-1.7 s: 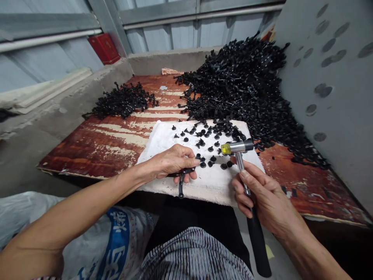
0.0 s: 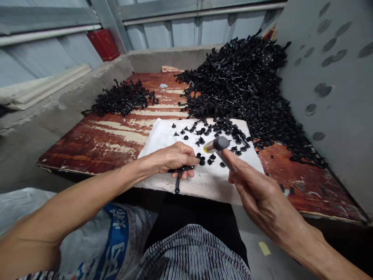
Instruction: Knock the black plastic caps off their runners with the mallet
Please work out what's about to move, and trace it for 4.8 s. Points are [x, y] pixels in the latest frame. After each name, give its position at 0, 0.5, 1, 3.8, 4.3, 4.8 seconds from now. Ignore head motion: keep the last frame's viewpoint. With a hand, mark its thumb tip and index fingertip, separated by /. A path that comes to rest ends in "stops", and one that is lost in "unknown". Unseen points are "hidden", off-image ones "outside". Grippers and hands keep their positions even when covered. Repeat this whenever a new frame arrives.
mallet with yellow tip and black handle: [232, 168] [225, 163] [234, 168] [238, 183] [227, 178] [229, 177]
black plastic X-shaped runner: [182, 170] [183, 171] [184, 171] [189, 157] stops
left hand: [202, 162]/[195, 164] [200, 165]/[194, 165] [200, 165]/[194, 166] [197, 149]/[190, 143] [194, 153]/[189, 149] [193, 155]/[189, 148]
right hand: [235, 177]/[219, 148] [230, 178]/[213, 153] [235, 180]/[217, 150] [235, 185]/[229, 158] [230, 185]/[217, 158] [229, 181]/[216, 157]

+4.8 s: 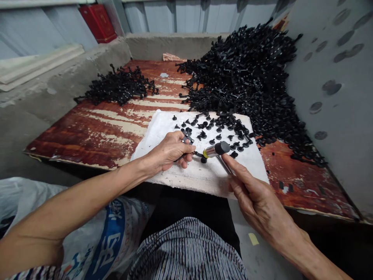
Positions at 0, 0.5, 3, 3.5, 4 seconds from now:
mallet with yellow tip and black handle: [232, 173] [226, 165] [246, 178] stops
right hand: [231, 177]/[219, 152] [240, 180]/[223, 148] [246, 175]/[240, 154] [245, 174]/[239, 154] [245, 175]/[237, 151]

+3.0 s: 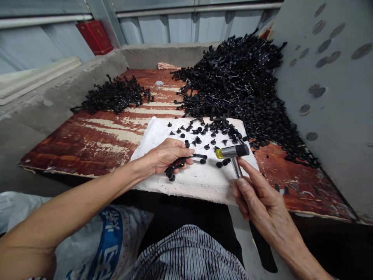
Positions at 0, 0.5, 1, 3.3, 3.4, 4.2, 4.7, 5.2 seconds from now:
mallet with yellow tip and black handle: [241, 183] [241, 182] [239, 182] hidden hidden [256, 188] [253, 189] [251, 190]
black plastic X-shaped runner: hidden hidden hidden [190, 113] [197, 124] [223, 165] [222, 160] [221, 166]
left hand: [194, 151]/[186, 152] [194, 151]/[186, 152] [194, 151]/[186, 151] [191, 110]/[187, 107] [198, 129]/[195, 127] [231, 173]/[216, 168] [238, 175]/[220, 172] [240, 158]/[224, 166]

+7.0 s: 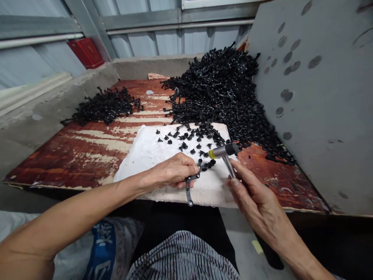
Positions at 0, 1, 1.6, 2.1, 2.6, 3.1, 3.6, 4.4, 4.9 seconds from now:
mallet with yellow tip and black handle: [234, 179] hidden [231, 179] [232, 175] [237, 179] [236, 178] [231, 175] [226, 163] [238, 161]
black plastic X-shaped runner: [192, 177] [190, 176] [183, 180] [189, 178] [191, 172] stops

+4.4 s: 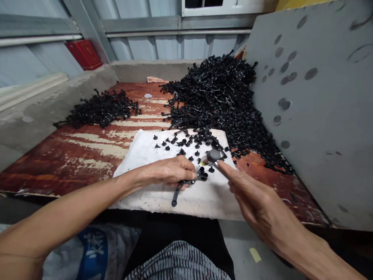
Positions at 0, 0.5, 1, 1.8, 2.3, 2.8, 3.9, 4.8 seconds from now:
mallet with yellow tip and black handle: [226, 174] [239, 173] [238, 182] [236, 195] [231, 195] [231, 190] [228, 186] [220, 158]
black plastic X-shaped runner: [186, 181] [187, 180] [187, 180] [197, 178] [189, 175] stops
left hand: [199, 177]/[188, 182] [198, 177]/[188, 182] [199, 178]/[188, 182] [189, 171]/[182, 172] [190, 167]/[176, 173] [189, 168]/[177, 168] [186, 168]/[179, 169] [187, 169]/[182, 170]
right hand: [237, 186]/[220, 159] [243, 185]/[229, 155] unknown

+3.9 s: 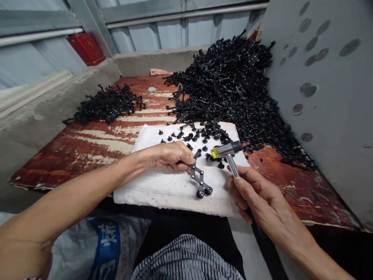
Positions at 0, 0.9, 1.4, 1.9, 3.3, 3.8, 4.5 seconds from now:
mallet with yellow tip and black handle: [240, 184] [230, 154] [225, 159] [220, 173] [219, 177] stops
black plastic X-shaped runner: [196, 173] [195, 171] [195, 172] [190, 178] [171, 151] [168, 154] [163, 163]
left hand: [193, 164]/[186, 166] [194, 165]/[188, 167] [194, 167]/[186, 169] [185, 157]/[181, 161] [177, 145]/[179, 152] [174, 148]/[173, 156] [169, 157]/[164, 168]
right hand: [232, 176]/[224, 173] [228, 164]/[212, 139] [219, 161]/[209, 150] [203, 159]/[212, 165] [205, 167]/[212, 174] stops

